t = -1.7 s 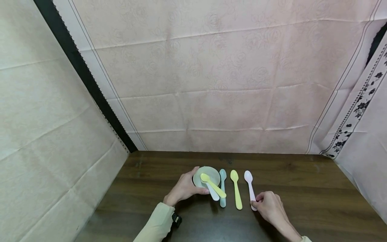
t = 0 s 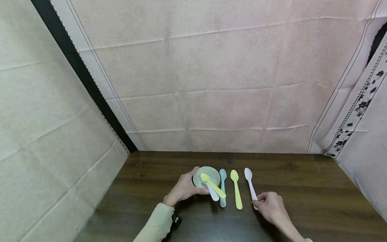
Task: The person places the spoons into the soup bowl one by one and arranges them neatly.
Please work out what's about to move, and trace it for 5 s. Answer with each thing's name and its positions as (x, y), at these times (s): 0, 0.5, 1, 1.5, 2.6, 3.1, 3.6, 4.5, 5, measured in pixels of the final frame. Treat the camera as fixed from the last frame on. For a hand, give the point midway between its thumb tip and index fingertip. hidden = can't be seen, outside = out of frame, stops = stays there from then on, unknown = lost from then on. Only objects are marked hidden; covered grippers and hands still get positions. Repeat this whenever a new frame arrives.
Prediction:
pale pink plastic spoon: (252, 188) (250, 187) (249, 186) (246, 185) (239, 185) (233, 183) (225, 184) (217, 184) (216, 184)
right hand: (253, 202) (251, 201) (250, 199) (249, 198) (243, 193) (239, 191) (231, 190) (225, 191) (224, 189)

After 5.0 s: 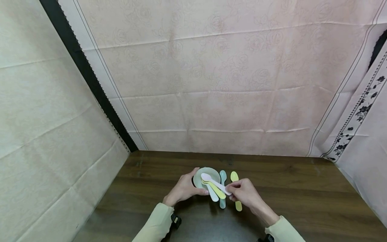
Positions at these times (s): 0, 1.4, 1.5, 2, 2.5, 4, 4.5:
right hand: (224, 190) (232, 190) (233, 191) (234, 194) (235, 198) (238, 205) (239, 205)

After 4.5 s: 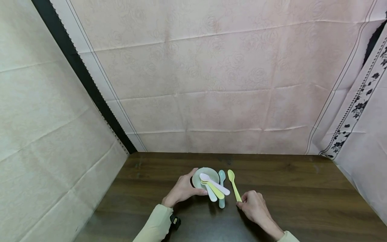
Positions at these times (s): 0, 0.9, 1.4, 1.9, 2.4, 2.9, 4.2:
yellow plastic spoon: (235, 189) (236, 188) (236, 187) (235, 187) (235, 185) (233, 182) (219, 180)
right hand: (238, 204) (239, 203) (239, 201) (239, 199) (240, 194) (240, 190) (228, 185)

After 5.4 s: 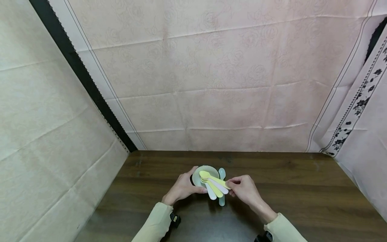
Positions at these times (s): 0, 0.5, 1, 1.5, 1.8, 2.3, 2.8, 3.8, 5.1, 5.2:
right hand: (225, 184) (223, 184) (226, 184) (233, 190) (230, 194) (226, 198) (223, 201) (223, 199) stops

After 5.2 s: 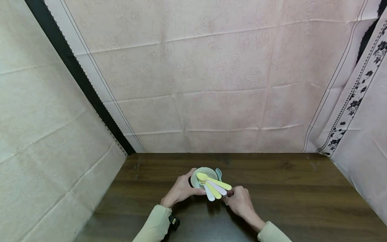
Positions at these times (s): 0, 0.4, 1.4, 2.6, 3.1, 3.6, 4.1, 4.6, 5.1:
light blue plastic spoon: (222, 186) (223, 186) (226, 182) (227, 178) (226, 176) (223, 174) (219, 174) (217, 175) (216, 176)
right hand: (223, 199) (223, 197) (227, 195) (232, 186) (232, 183) (230, 180) (228, 179) (227, 179) (225, 180)

